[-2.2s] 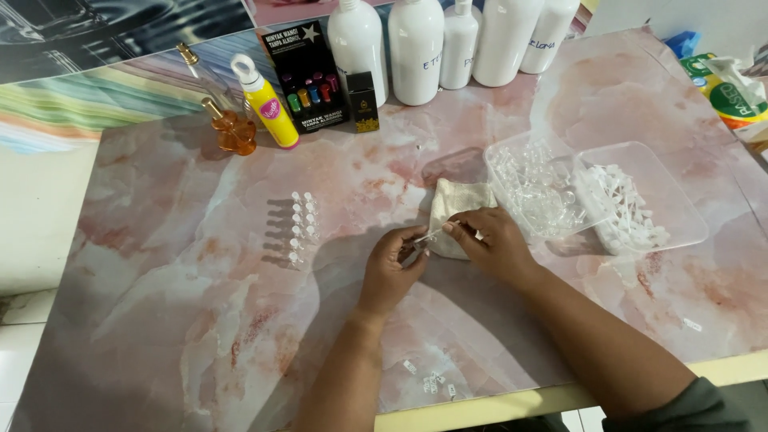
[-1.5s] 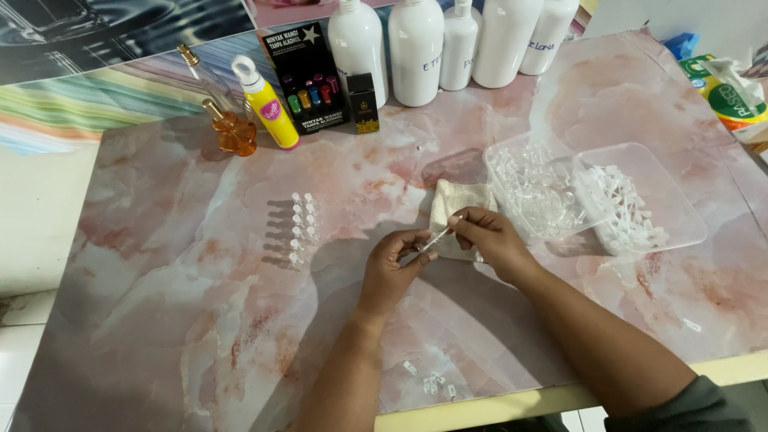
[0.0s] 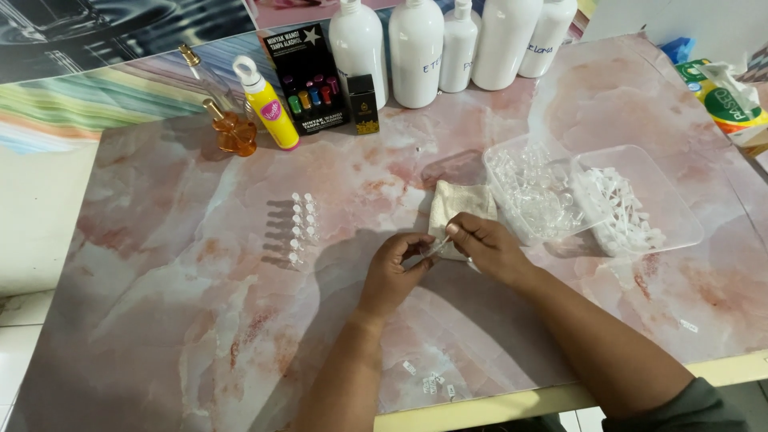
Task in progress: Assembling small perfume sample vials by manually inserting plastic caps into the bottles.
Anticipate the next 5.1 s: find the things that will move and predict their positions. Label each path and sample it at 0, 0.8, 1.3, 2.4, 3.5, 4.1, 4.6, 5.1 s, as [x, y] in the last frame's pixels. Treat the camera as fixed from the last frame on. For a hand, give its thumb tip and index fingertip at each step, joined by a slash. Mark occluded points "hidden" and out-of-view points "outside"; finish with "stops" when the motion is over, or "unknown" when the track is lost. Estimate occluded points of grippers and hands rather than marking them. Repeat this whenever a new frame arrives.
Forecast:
small clear glass vial: [433, 248] [428, 241] [423, 244] [421, 244] [429, 255] [423, 244] [420, 244] [416, 246]
left hand: [438, 261]/[433, 239] [429, 247]/[434, 223] [429, 251]/[434, 232] [408, 238]/[420, 267] [420, 247]/[432, 269] [411, 241]/[425, 255] [406, 242]/[426, 255] [400, 240]/[418, 269]
right hand: [451, 226]/[446, 242] [454, 219]/[449, 237] [462, 209]/[455, 228] [447, 233]/[448, 235] [449, 255]/[443, 251] [453, 217]/[449, 233] [441, 243]/[436, 230] [443, 230]/[439, 254]

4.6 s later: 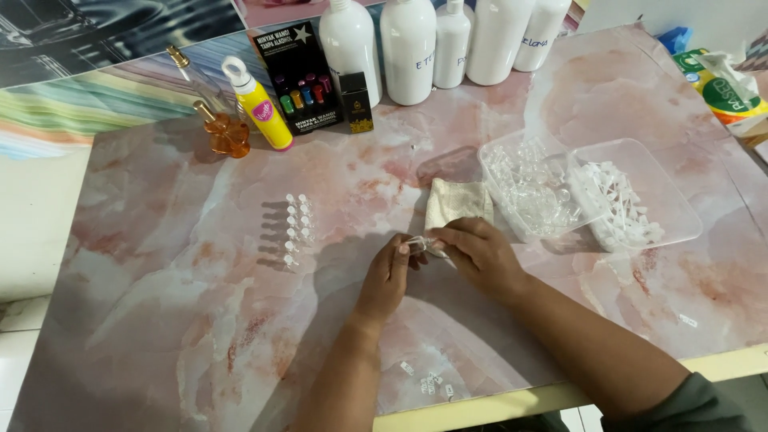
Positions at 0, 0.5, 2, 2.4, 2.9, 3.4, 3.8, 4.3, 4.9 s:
left hand: [403, 241]/[423, 254] [396, 239]/[415, 268] [408, 241]/[427, 266] [407, 241]/[424, 265] [404, 241]/[418, 267] [403, 241]/[421, 262] [400, 240]/[417, 267] [398, 237]/[412, 263] [397, 236]/[411, 260]
right hand: [438, 241]/[432, 229] [440, 228]/[437, 253] [438, 233]/[457, 257] [437, 230]/[461, 258] [439, 230]/[451, 249] [436, 236]/[430, 227] [444, 242]/[444, 234] [452, 208]/[445, 227] [453, 215]/[452, 222]

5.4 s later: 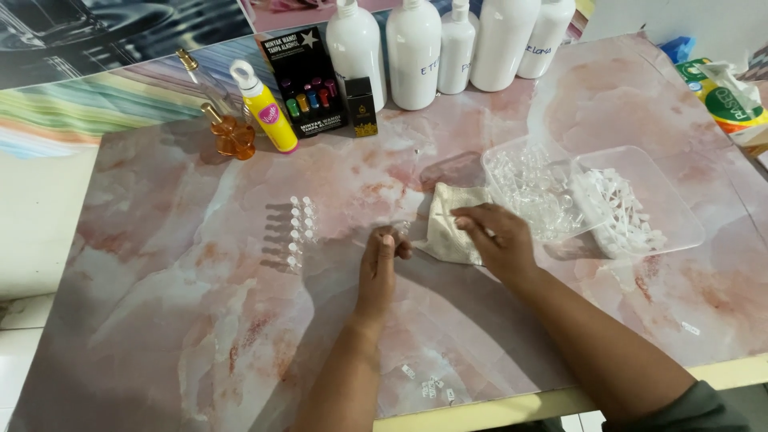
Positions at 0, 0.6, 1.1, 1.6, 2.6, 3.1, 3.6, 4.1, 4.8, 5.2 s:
small clear glass vial: [400, 228] [387, 233] [391, 233] [416, 250] [428, 259] [424, 258] [419, 245] [414, 252] stops
cream cloth: [454, 221] [454, 221] [465, 236] [457, 285] [488, 271] [482, 265] [475, 269] [477, 271] [467, 268] [443, 239]
left hand: [383, 236]/[400, 243] [393, 239]/[366, 211] [402, 243]/[380, 216] [436, 265]/[424, 229] [444, 278]/[408, 218] [434, 274]/[418, 236] [434, 268]/[415, 232] [432, 268]/[418, 242] [428, 263]/[420, 235] [425, 254]/[422, 231]
right hand: [455, 217]/[454, 210] [417, 277]/[412, 263] [477, 214]/[480, 209] [436, 250]/[429, 243] [443, 246]/[432, 237] [445, 249]/[429, 238] [440, 263]/[423, 257] [440, 251]/[426, 241] [441, 250]/[439, 245] [435, 254]/[437, 230]

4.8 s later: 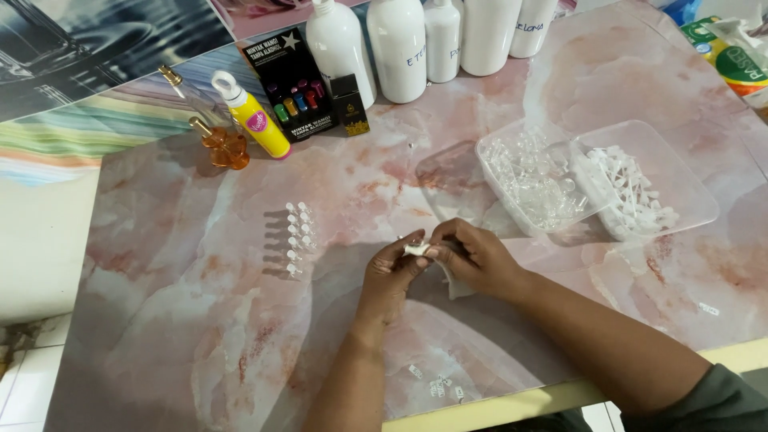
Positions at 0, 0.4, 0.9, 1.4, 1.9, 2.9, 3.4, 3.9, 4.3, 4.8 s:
small clear glass vial: [414, 253] [416, 250] [418, 246] [415, 243] [403, 233] [414, 239] [420, 243] hidden hidden hidden
cream cloth: [451, 272] [426, 243] [448, 266] [448, 268] [440, 260] [468, 237] [452, 257] [436, 270] [434, 264] [434, 263]
left hand: [425, 261]/[416, 233] [421, 252]/[417, 229] [422, 257]/[415, 232] [426, 255]/[416, 229] [400, 239]/[394, 221] [409, 247]/[405, 225] [418, 250]/[415, 227] [423, 247]/[413, 234] [418, 247]/[413, 231] [420, 252]/[412, 227]
right hand: [435, 248]/[433, 243] [430, 253]/[430, 228] [432, 239]/[427, 232] [431, 248]/[439, 232] [448, 261]/[443, 241] [478, 189]/[474, 193] [457, 227]/[461, 226] [427, 247]/[428, 235] [426, 238]/[423, 230] [421, 248]/[425, 226]

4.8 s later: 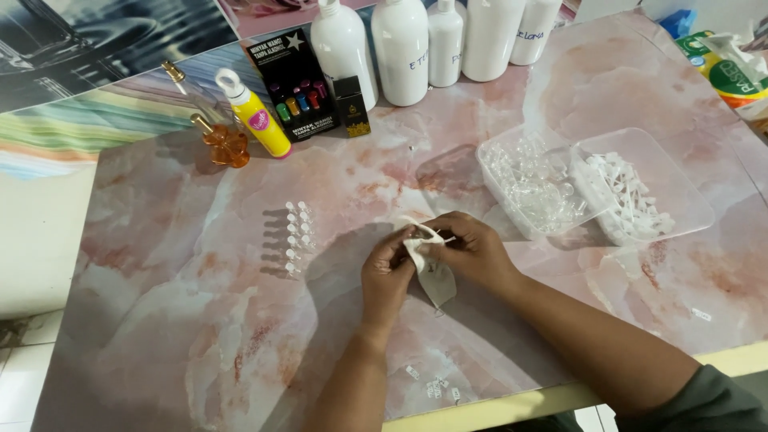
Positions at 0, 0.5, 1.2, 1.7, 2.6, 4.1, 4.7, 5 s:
cream cloth: [432, 264] [434, 265] [431, 265] [434, 263] [428, 263] [430, 247] [432, 235] [459, 237]
left hand: [418, 253]/[410, 227] [430, 255]/[417, 226] [419, 246]/[412, 237] [426, 251]/[413, 223] [427, 249]/[415, 232] [418, 236]/[410, 214] [422, 228]/[411, 205] [449, 222]/[442, 200]
right hand: [420, 249]/[424, 227] [432, 244]/[428, 225] [427, 244]/[425, 227] [433, 246]/[431, 230] [427, 236]/[423, 223] [422, 218]/[419, 216] [439, 201]/[431, 217] [454, 222]/[454, 214]

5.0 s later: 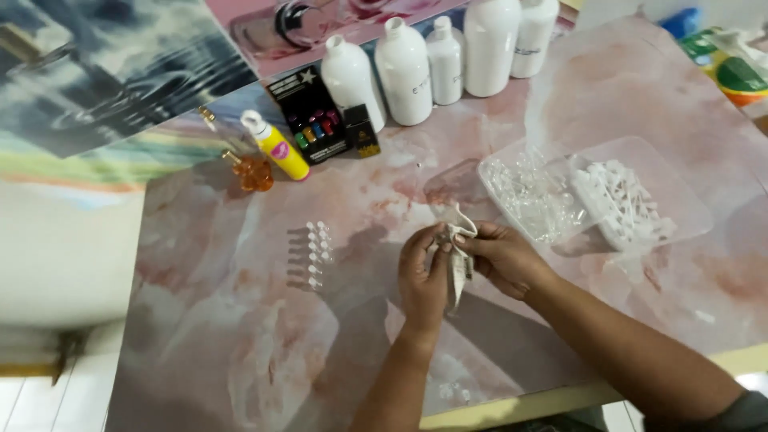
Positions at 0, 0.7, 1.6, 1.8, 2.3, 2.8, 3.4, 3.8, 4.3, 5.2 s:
small clear glass vial: [443, 239] [439, 240] [436, 250] [439, 250] [442, 247] [445, 245] [443, 243] [442, 242] [436, 240] [426, 237]
cream cloth: [460, 256] [459, 254] [465, 265] [460, 255] [460, 260] [464, 259] [449, 254] [458, 256] [460, 255] [461, 223]
left hand: [448, 244]/[440, 224] [443, 245]/[438, 228] [456, 258]/[436, 250] [453, 257]/[439, 247] [447, 250]/[439, 231] [453, 256]/[439, 231] [458, 255]/[422, 217] [437, 246]/[435, 234] [462, 265]/[444, 251] [436, 242]/[418, 234]
right hand: [454, 241]/[454, 234] [448, 250]/[452, 232] [452, 254]/[454, 243] [446, 254]/[444, 240] [447, 250]/[448, 232] [448, 241]/[448, 231] [445, 251]/[449, 238] [457, 245]/[457, 230] [456, 238]/[457, 232] [483, 243]/[476, 234]

